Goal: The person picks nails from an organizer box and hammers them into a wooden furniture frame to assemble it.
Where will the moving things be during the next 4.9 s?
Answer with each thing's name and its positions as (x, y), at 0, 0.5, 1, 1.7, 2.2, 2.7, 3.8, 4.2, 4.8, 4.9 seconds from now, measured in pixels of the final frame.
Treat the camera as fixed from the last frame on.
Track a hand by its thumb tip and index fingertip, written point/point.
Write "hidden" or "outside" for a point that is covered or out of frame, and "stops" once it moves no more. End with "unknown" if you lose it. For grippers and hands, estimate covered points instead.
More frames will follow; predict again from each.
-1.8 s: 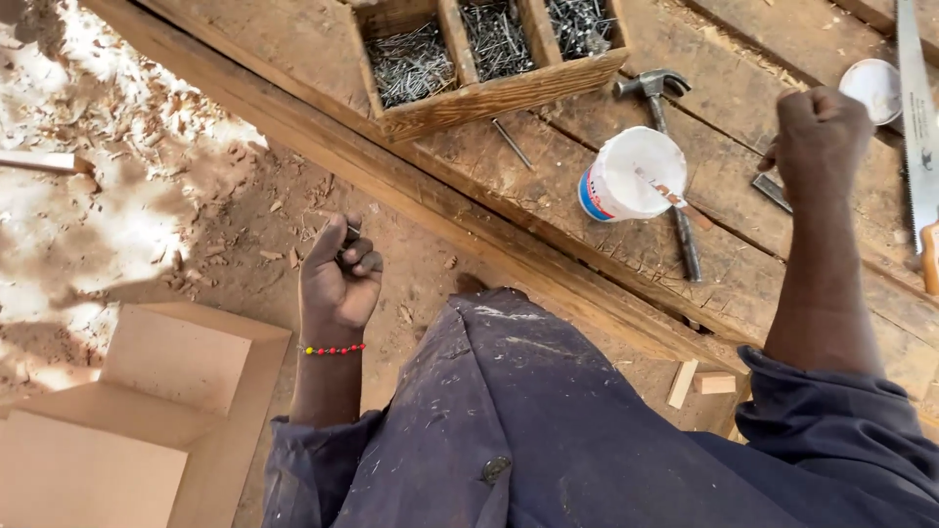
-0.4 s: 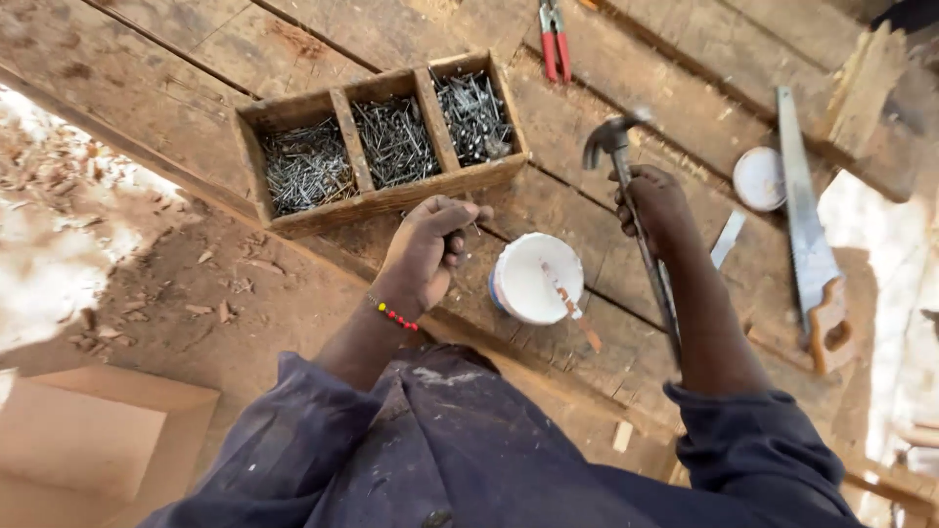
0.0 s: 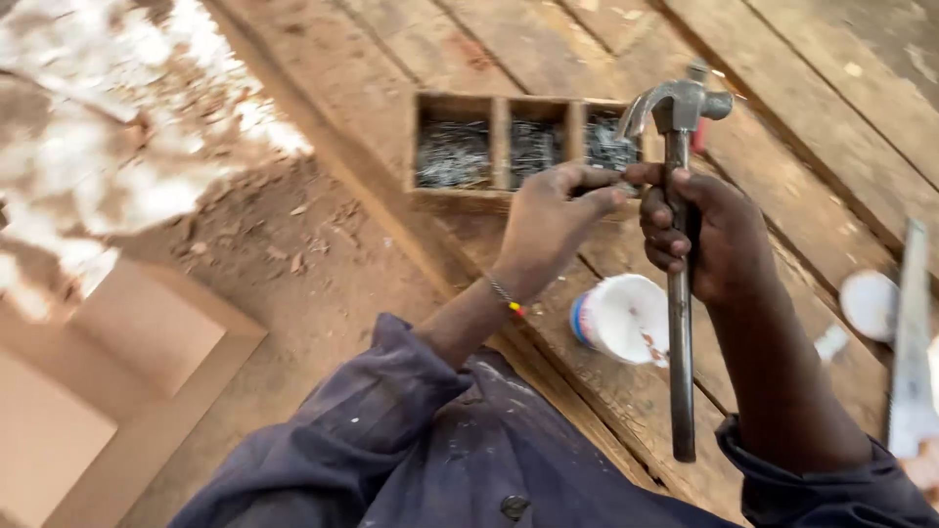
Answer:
claw hammer with metal handle: (679, 249) (447, 295) (153, 394) outside outside outside outside outside outside outside
rectangular fibreboard panel: (37, 437) (37, 437) (37, 437) (37, 437) (37, 437) (37, 437) outside outside outside outside
small bunch of nails: (619, 185) hidden hidden outside hidden hidden hidden hidden hidden hidden
left hand: (619, 195)/(617, 185) (335, 273)/(320, 281) (31, 384)/(10, 409) outside outside outside outside outside outside outside
right hand: (675, 183)/(630, 176) (389, 246)/(365, 248) (35, 387)/(30, 377) outside outside outside outside outside outside outside

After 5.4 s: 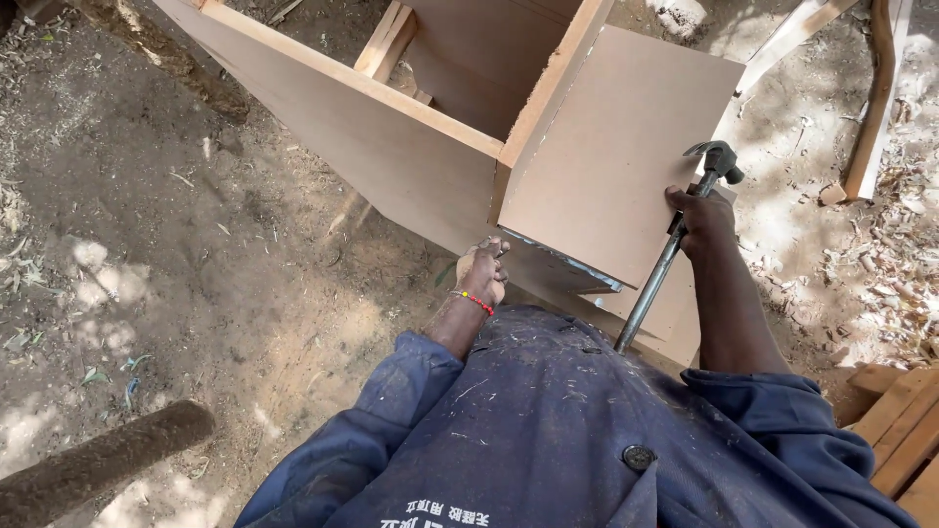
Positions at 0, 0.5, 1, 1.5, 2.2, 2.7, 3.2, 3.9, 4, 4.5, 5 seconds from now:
claw hammer with metal handle: (673, 242) (676, 249) (673, 251) (678, 252) (680, 251) (674, 253) (675, 256) (673, 245) (676, 244) (690, 237) (717, 227)
rectangular fibreboard panel: (619, 154) (619, 155) (615, 157) (615, 153) (611, 159) (612, 164) (610, 173) (608, 162) (607, 162) (612, 156) (620, 149)
small bunch of nails: hidden hidden hidden hidden hidden hidden (646, 116) (678, 81) (675, 81) (657, 64) (646, 66)
left hand: (497, 242)/(497, 239) (504, 237)/(503, 234) (507, 238)/(503, 233) (507, 236)/(511, 232) (504, 235)/(505, 231) (584, 218)/(575, 214) (664, 118)/(658, 117) (698, 81)/(696, 72) (694, 81)/(695, 72) (666, 68)/(664, 63) (656, 68)/(654, 66)
right hand: (672, 187)/(683, 191) (669, 197)/(684, 201) (661, 206)/(674, 208) (666, 204)/(675, 199) (667, 211)/(672, 203) (667, 216)/(672, 208) (662, 217)/(667, 210) (667, 212)/(664, 215) (669, 212)/(666, 215) (679, 200)/(680, 198) (693, 195)/(696, 204)

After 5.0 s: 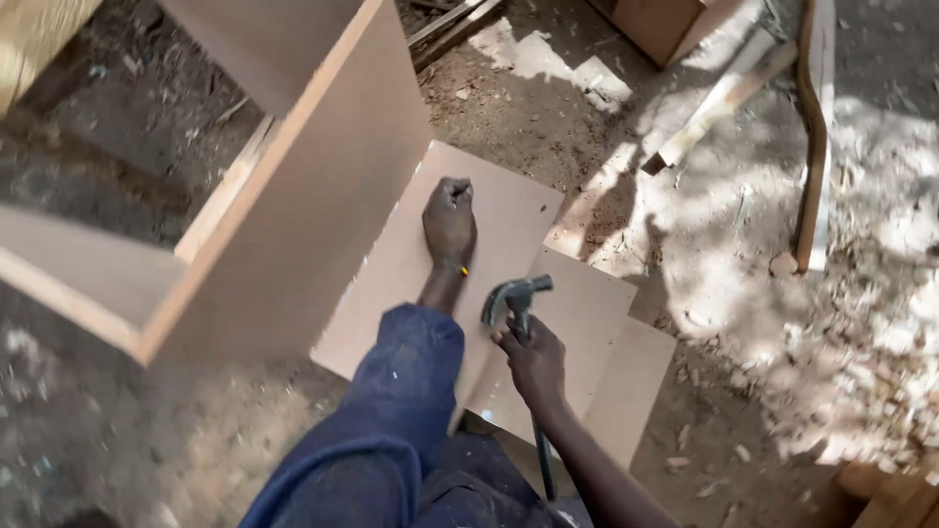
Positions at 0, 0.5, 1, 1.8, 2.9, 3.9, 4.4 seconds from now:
claw hammer with metal handle: (531, 374) (591, 245) (597, 202) (597, 192) (603, 186) (554, 103) (528, 101)
small bunch of nails: (458, 192) hidden hidden hidden (419, 157) (425, 146) (426, 143)
left hand: (466, 194)/(468, 191) (417, 431)/(417, 423) (408, 418)/(420, 424) (390, 412)/(394, 411) (424, 146)/(419, 142) (431, 139)/(428, 133) (432, 141)/(424, 132)
right hand: (502, 336)/(509, 345) (563, 198)/(565, 214) (556, 195)/(568, 190) (552, 200)/(550, 189) (564, 192)/(567, 185) (579, 113)/(552, 91) (547, 112)/(518, 90)

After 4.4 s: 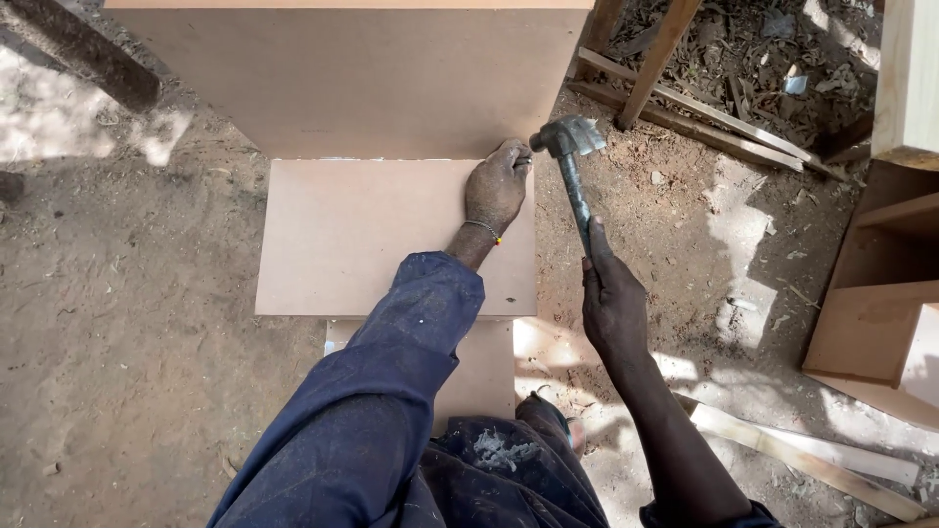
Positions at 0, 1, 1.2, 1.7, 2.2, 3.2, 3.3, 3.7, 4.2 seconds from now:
claw hammer with metal handle: (587, 235) (585, 347) (573, 306) (559, 247) (563, 235) (555, 239) (556, 242) (547, 284) (556, 361)
small bunch of nails: (521, 161) (490, 272) (492, 274) (490, 278) (489, 265) (486, 267) (486, 279) hidden hidden
left hand: (525, 165)/(531, 153) (498, 329)/(496, 277) (485, 327)/(497, 281) (478, 326)/(493, 280) (474, 315)/(500, 277) (479, 322)/(493, 276) (478, 326)/(492, 279) (478, 326)/(489, 278) (474, 315)/(479, 306)
right hand: (588, 260)/(593, 219) (589, 358)/(598, 325) (576, 324)/(586, 288) (550, 265)/(549, 261) (560, 263)/(561, 231) (552, 265)/(552, 251) (554, 265)/(553, 248) (545, 298)/(549, 271) (553, 376)/(570, 338)

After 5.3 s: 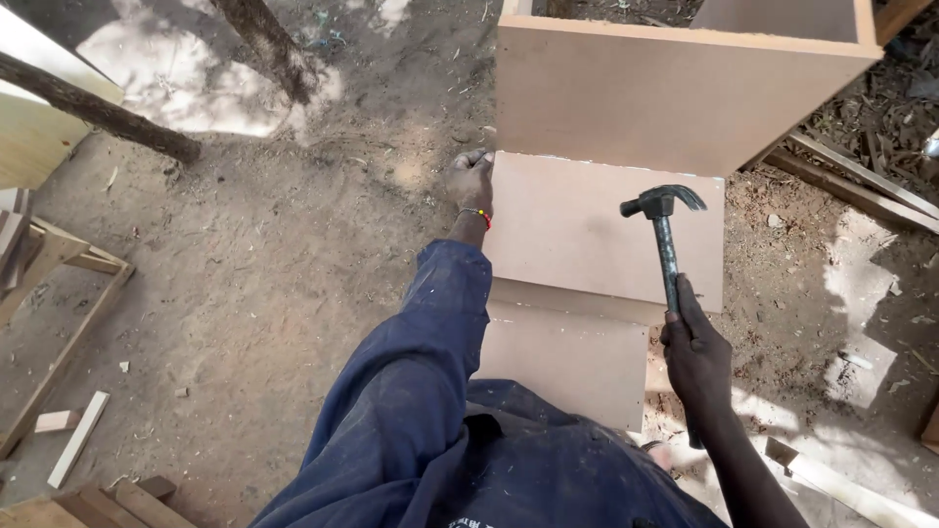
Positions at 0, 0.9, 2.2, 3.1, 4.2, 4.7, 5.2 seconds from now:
claw hammer with metal handle: (673, 301) (565, 184) (565, 166) (545, 181) (581, 236) (581, 250) (610, 259)
small bunch of nails: hidden (495, 157) (483, 175) hidden hidden (570, 287) (462, 278)
left hand: (499, 151)/(493, 153) (501, 156)/(504, 157) (486, 176)/(484, 178) (486, 173)/(481, 174) (557, 221)/(595, 240) (566, 281)/(571, 282) (485, 271)/(482, 273)
right hand: (677, 312)/(685, 280) (570, 209)/(567, 175) (559, 188)/(557, 188) (550, 205)/(553, 209) (569, 265)/(586, 214) (572, 278)/(583, 230) (590, 277)/(602, 271)

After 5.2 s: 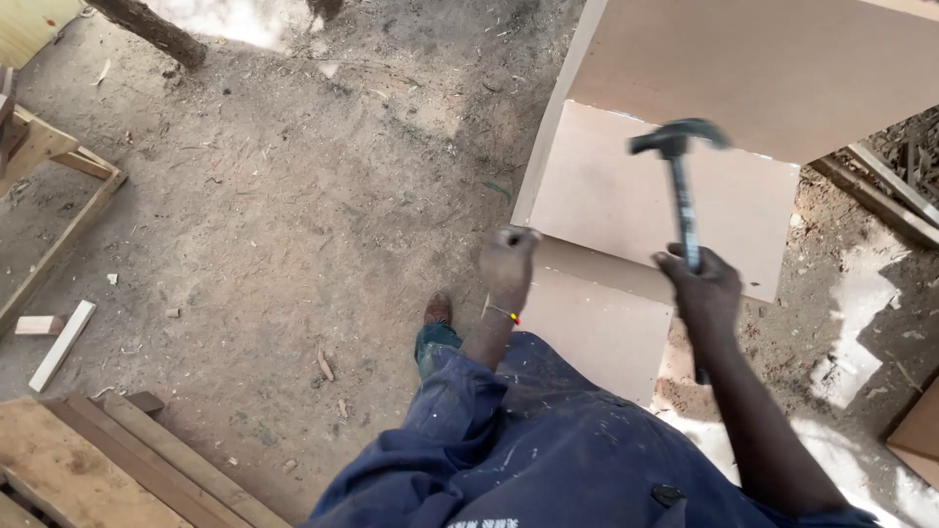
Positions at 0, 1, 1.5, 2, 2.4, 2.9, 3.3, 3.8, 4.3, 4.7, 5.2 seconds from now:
claw hammer with metal handle: (688, 242) (790, 250) (687, 262) (635, 265) (622, 258) (623, 257) (632, 248) (647, 251) (621, 270) stops
small bunch of nails: (516, 239) (523, 194) (538, 205) (535, 210) (536, 212) (537, 216) (513, 216) (516, 220) (518, 225) (515, 222) hidden
left hand: (543, 236)/(538, 237) (532, 198)/(533, 195) (545, 208)/(550, 206) (544, 214)/(550, 213) (544, 216)/(552, 214) (548, 220)/(555, 217) (533, 220)/(529, 209) (528, 226)/(524, 206) (527, 226)/(524, 208) (528, 225)/(524, 209) (590, 267)/(617, 300)
right hand: (664, 257)/(675, 252) (744, 267)/(748, 270) (687, 279)/(693, 240) (643, 297)/(643, 259) (629, 292)/(630, 256) (628, 298)/(631, 261) (640, 291)/(643, 254) (637, 296)/(648, 263) (622, 316)/(617, 278) (621, 308)/(611, 265) (617, 310)/(634, 254)

